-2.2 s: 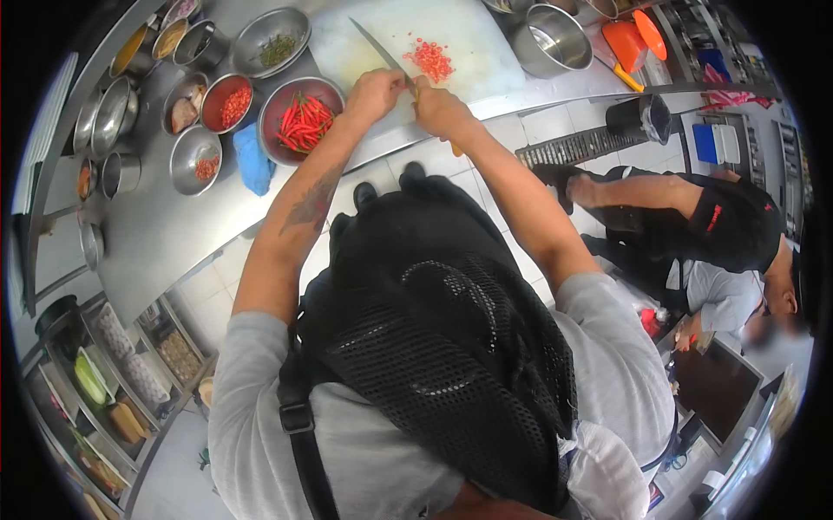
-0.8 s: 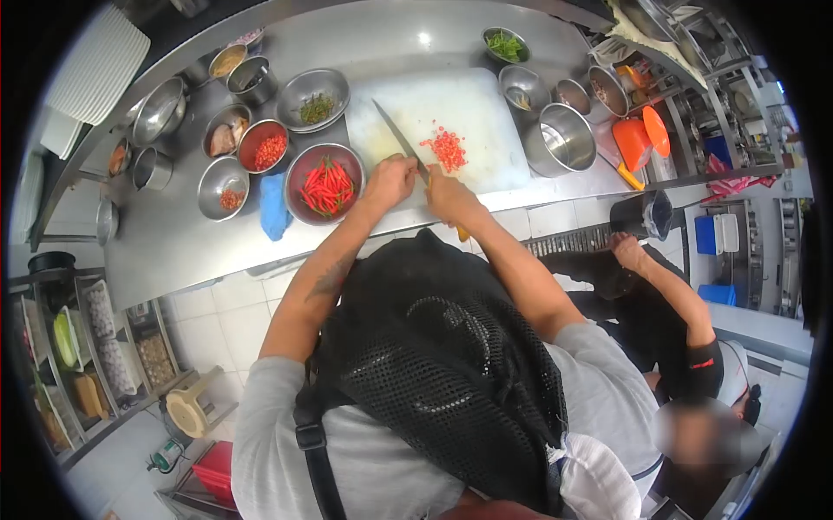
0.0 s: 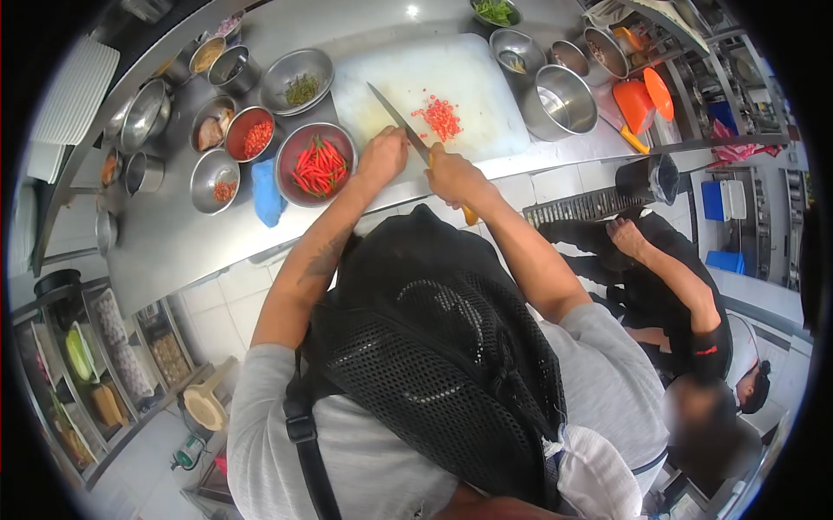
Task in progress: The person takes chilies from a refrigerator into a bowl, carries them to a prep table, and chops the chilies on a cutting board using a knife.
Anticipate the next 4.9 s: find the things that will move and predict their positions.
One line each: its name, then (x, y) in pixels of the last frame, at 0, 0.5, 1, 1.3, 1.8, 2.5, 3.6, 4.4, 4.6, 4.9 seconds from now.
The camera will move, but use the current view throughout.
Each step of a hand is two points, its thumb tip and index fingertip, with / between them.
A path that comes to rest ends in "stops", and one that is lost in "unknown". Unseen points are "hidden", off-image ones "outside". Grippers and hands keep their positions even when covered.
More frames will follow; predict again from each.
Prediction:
yellow-handled knife: (416, 142) (434, 128) (427, 148) (429, 148) (428, 127) (421, 128) (408, 129) (406, 130) stops
red chili: hidden hidden hidden (313, 146) (416, 144) stops
left hand: (403, 142)/(403, 140) (318, 82)/(315, 82) (304, 147)/(297, 148) (315, 145)/(308, 141) (407, 146)/(408, 142) (407, 142)/(412, 138) (405, 145)/(409, 141) (404, 146)/(407, 141) stops
right hand: (427, 171)/(437, 165) (445, 156)/(453, 142) (443, 173)/(446, 160) (445, 175)/(447, 166) (441, 159)/(449, 143) (431, 154)/(437, 145) (434, 159)/(435, 150) (431, 165)/(428, 153) (427, 158)/(427, 149) (422, 162)/(428, 148)

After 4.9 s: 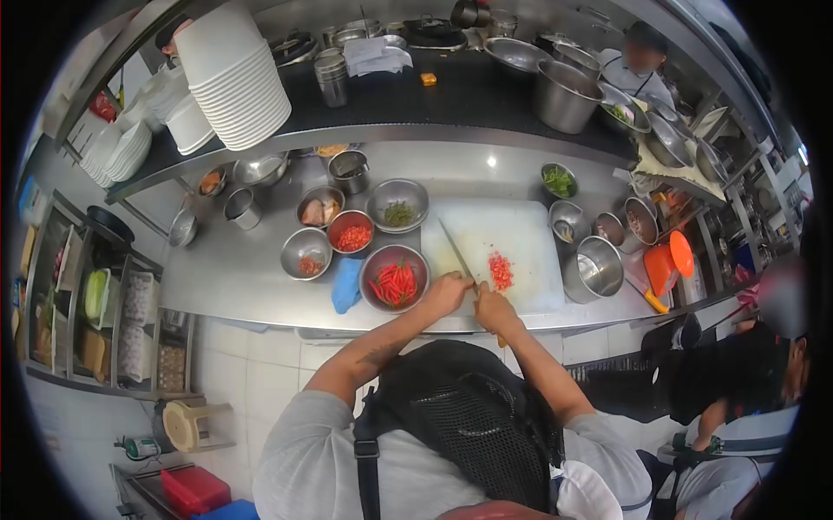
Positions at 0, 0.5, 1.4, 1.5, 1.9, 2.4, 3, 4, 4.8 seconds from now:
left hand: (464, 288)/(472, 284) (465, 287)/(470, 283) (461, 288)/(466, 285) (461, 286)/(465, 282) (459, 289)/(462, 285) (405, 216)/(405, 211) (390, 265)/(387, 260) (471, 280)/(475, 278) (465, 282)/(471, 281)

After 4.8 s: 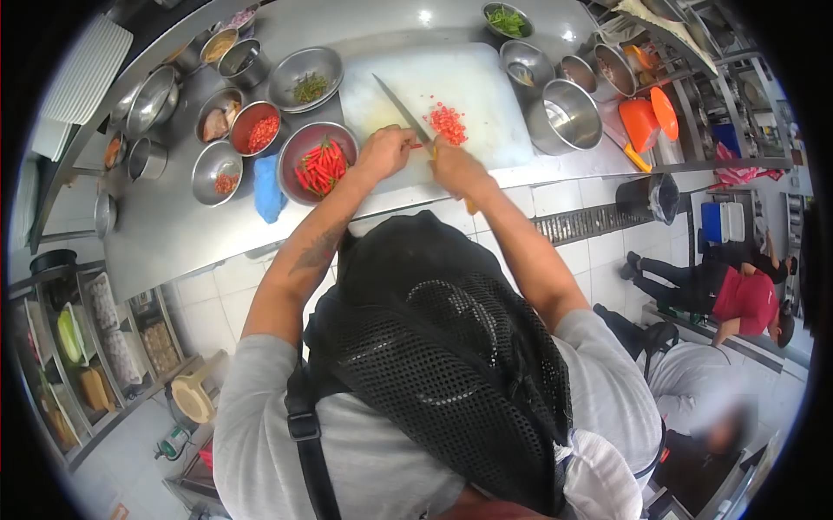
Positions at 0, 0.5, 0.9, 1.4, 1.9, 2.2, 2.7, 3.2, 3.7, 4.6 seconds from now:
yellow-handled knife: (420, 133) (414, 130) (419, 140) (418, 142) (413, 139) (414, 141) (441, 140) (428, 137) (431, 147) (422, 136)
red chili: hidden hidden hidden hidden hidden hidden hidden hidden (387, 135) (421, 149)
left hand: (406, 147)/(413, 144) (407, 147)/(412, 144) (406, 146)/(411, 141) (404, 145)/(406, 142) (404, 148)/(408, 144) (402, 147)/(405, 143) (359, 103)/(354, 101) (325, 150)/(325, 150) (379, 136)/(376, 135) (412, 150)/(414, 146)
right hand: (432, 163)/(441, 150) (436, 161)/(437, 152) (436, 168)/(435, 155) (433, 168)/(432, 153) (431, 166)/(432, 148) (435, 168)/(429, 157) (446, 168)/(454, 157) (441, 172)/(449, 158) (449, 173)/(455, 159) (441, 165)/(443, 152)

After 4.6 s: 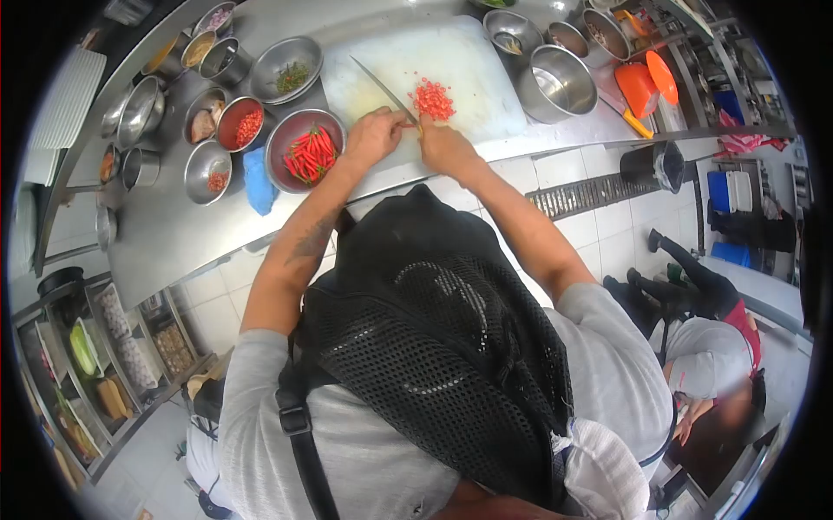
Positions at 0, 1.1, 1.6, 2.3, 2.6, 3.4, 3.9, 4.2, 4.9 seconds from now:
yellow-handled knife: (406, 113) (404, 113) (399, 112) (406, 122) (397, 115) (407, 114) (408, 113) (429, 133) (409, 111)
red chili: hidden hidden hidden hidden hidden hidden (296, 124) (388, 126) (403, 126)
left hand: (398, 128)/(400, 124) (398, 130)/(398, 125) (396, 128)/(401, 123) (392, 129)/(395, 125) (394, 130)/(395, 124) (310, 128)/(307, 125) (301, 114)/(297, 119) (383, 114)/(381, 111) (397, 131)/(398, 127)
right hand: (429, 140)/(430, 127) (420, 136)/(424, 125) (416, 139)/(421, 129) (427, 146)/(421, 137) (417, 147)/(419, 136) (421, 143)/(426, 125) (424, 141)/(426, 124) (446, 158)/(453, 146) (429, 142)/(432, 128)

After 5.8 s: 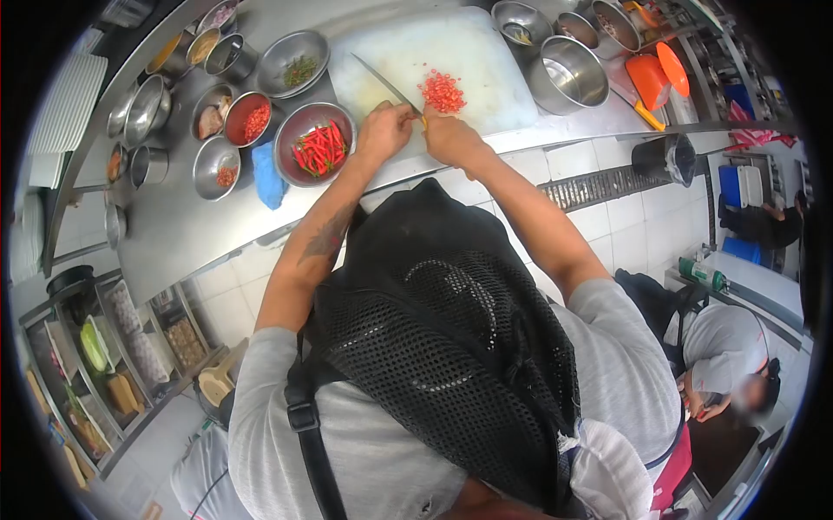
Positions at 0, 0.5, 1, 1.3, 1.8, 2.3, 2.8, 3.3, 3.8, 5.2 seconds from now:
yellow-handled knife: (407, 104) (405, 101) (411, 110) (410, 110) (406, 112) (403, 114) (405, 114) (404, 119) (435, 97) (419, 99)
left hand: (407, 121)/(412, 114) (406, 123)/(409, 117) (404, 124)/(409, 116) (403, 125)/(408, 118) (401, 128)/(402, 121) (401, 126)/(402, 120) (397, 132)/(397, 127) (397, 129)/(397, 124) (372, 95)/(366, 95) (400, 119)/(401, 114)
right hand: (436, 131)/(435, 120) (431, 130)/(430, 120) (432, 136)/(430, 125) (429, 137)/(430, 126) (431, 134)/(427, 120) (428, 140)/(423, 126) (428, 140)/(423, 125) (423, 148)/(422, 130) (446, 121)/(455, 113) (439, 131)/(443, 118)

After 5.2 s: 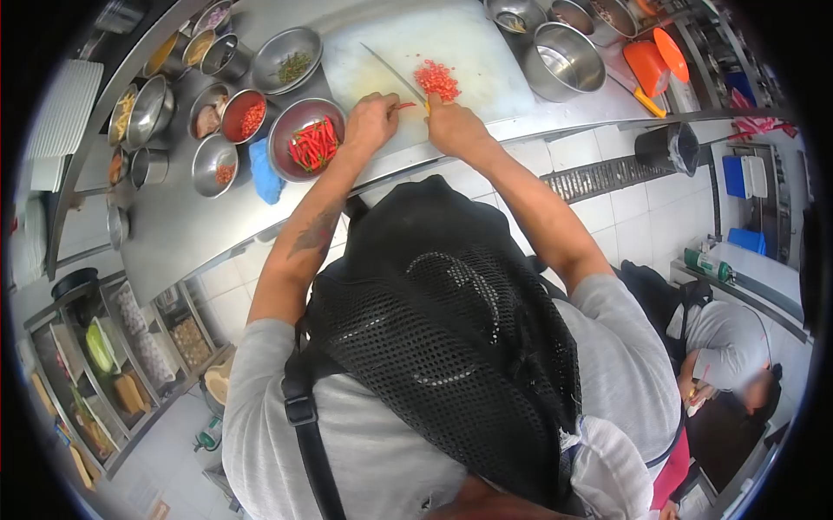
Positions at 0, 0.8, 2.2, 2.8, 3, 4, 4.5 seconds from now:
yellow-handled knife: (413, 90) (404, 93) (406, 101) (397, 100) (399, 99) (397, 102) (405, 102)
left hand: (395, 110)/(396, 106) (392, 109)/(402, 102) (394, 112)/(401, 108) (393, 113)/(398, 109) (392, 112)/(399, 107) (389, 111)/(390, 108) (284, 71)/(286, 70)
right hand: (434, 121)/(438, 108) (425, 121)/(427, 111) (429, 127)/(429, 117) (418, 131)/(422, 119) (419, 120)/(422, 108) (413, 128)/(413, 116) (418, 121)/(425, 110)

